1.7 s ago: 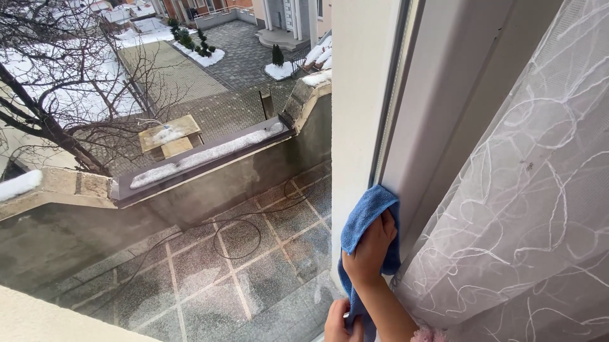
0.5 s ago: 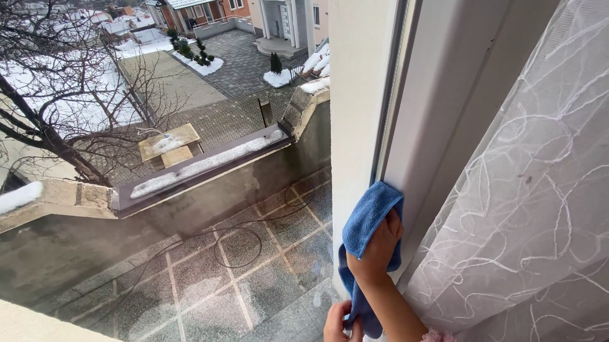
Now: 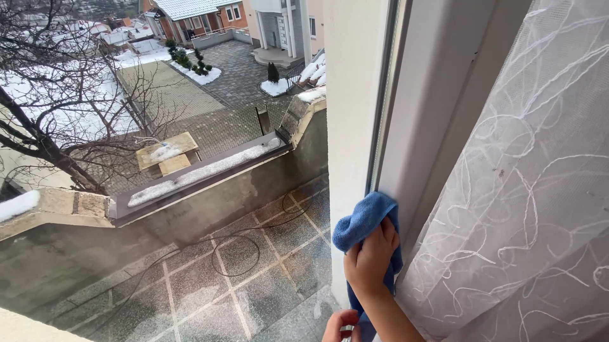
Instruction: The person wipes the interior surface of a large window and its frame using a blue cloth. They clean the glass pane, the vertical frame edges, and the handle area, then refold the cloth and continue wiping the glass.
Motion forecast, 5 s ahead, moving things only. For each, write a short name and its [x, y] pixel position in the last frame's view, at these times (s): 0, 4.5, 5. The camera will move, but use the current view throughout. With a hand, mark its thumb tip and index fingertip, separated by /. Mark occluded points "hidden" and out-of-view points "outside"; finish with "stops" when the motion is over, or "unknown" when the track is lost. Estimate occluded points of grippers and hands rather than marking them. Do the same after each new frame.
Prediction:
blue microfiber cloth: [366, 223] [364, 116] [363, 123]
right hand: [357, 233]/[363, 209] [365, 94]/[385, 67] [363, 100]/[379, 84]

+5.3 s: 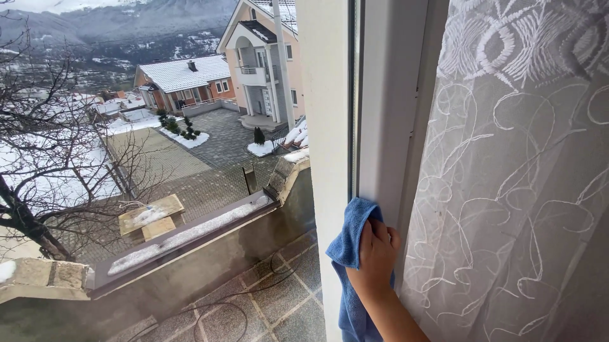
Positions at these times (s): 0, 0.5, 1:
blue microfiber cloth: [352, 245] [366, 290] [367, 321]
right hand: [353, 232]/[357, 222] [354, 276]/[349, 263] [358, 248]/[355, 239]

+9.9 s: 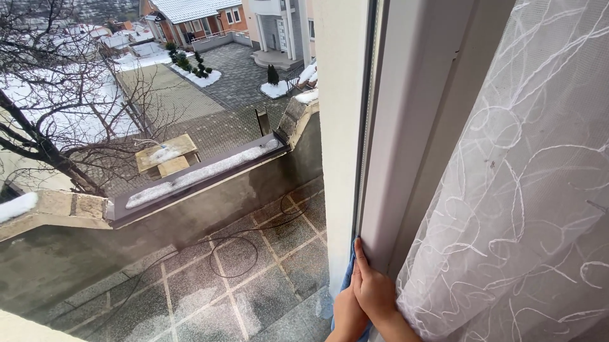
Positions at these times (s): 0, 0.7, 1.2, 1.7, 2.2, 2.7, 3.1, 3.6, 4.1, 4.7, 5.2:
blue microfiber cloth: [349, 273] [351, 279] [353, 271] [353, 266] [351, 258] [351, 253] [349, 256] [352, 266] [376, 284] [388, 212] [392, 189]
left hand: [366, 333]/[354, 299] [366, 302]/[357, 272] [365, 290]/[358, 258] [368, 285]/[361, 253] [370, 283]/[361, 255] [367, 291]/[358, 266] [368, 288]/[355, 259] [370, 286]/[365, 269] [382, 223]/[382, 214] [394, 126]/[393, 113] [396, 98]/[393, 93]
right hand: [356, 265]/[357, 242] [357, 279]/[358, 256] [362, 271]/[360, 249] [363, 260]/[361, 238] [361, 251]/[361, 230] [362, 244]/[361, 222] [357, 248]/[357, 225] [360, 256]/[361, 236] [372, 176]/[372, 146] [386, 48]/outside [387, 16]/outside

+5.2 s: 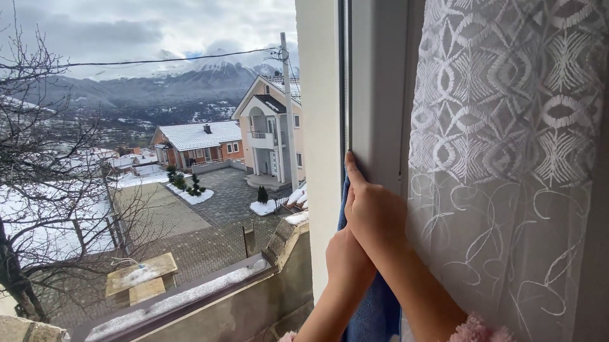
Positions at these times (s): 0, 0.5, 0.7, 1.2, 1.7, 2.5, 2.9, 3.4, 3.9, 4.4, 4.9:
blue microfiber cloth: [377, 312] [377, 306] [382, 318] [380, 325] [383, 326] [380, 319] [383, 331] [381, 323] [377, 301] [362, 325] hidden
left hand: [370, 236]/[368, 232] [368, 230]/[373, 224] [371, 257]/[370, 260] [374, 259]/[369, 270] [373, 261]/[380, 268] [370, 246]/[367, 257] [373, 268]/[370, 279] [369, 261]/[373, 269] [360, 216]/[348, 179] [330, 252]/[307, 216] [363, 331]/[368, 319]
right hand: [357, 187]/[349, 156] [357, 174]/[351, 141] [356, 202]/[351, 168] [354, 196]/[352, 167] [355, 201]/[351, 173] [354, 185]/[352, 152] [354, 207]/[351, 173] [348, 195]/[349, 161] [346, 152]/[344, 127] [304, 201]/[293, 171] [324, 299]/[315, 283]

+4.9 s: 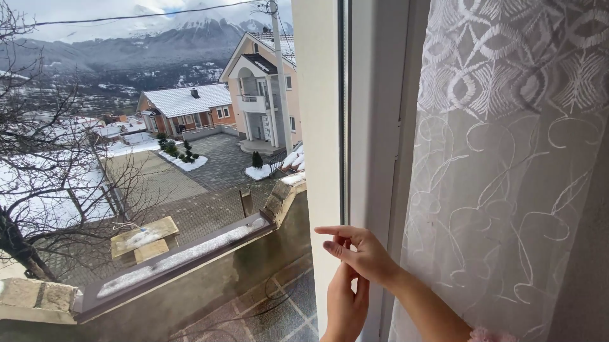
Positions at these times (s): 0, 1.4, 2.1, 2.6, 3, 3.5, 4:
left hand: [362, 273]/[366, 262] outside outside outside outside outside outside
right hand: [325, 246]/[316, 232] outside/[359, 332] outside outside outside outside outside

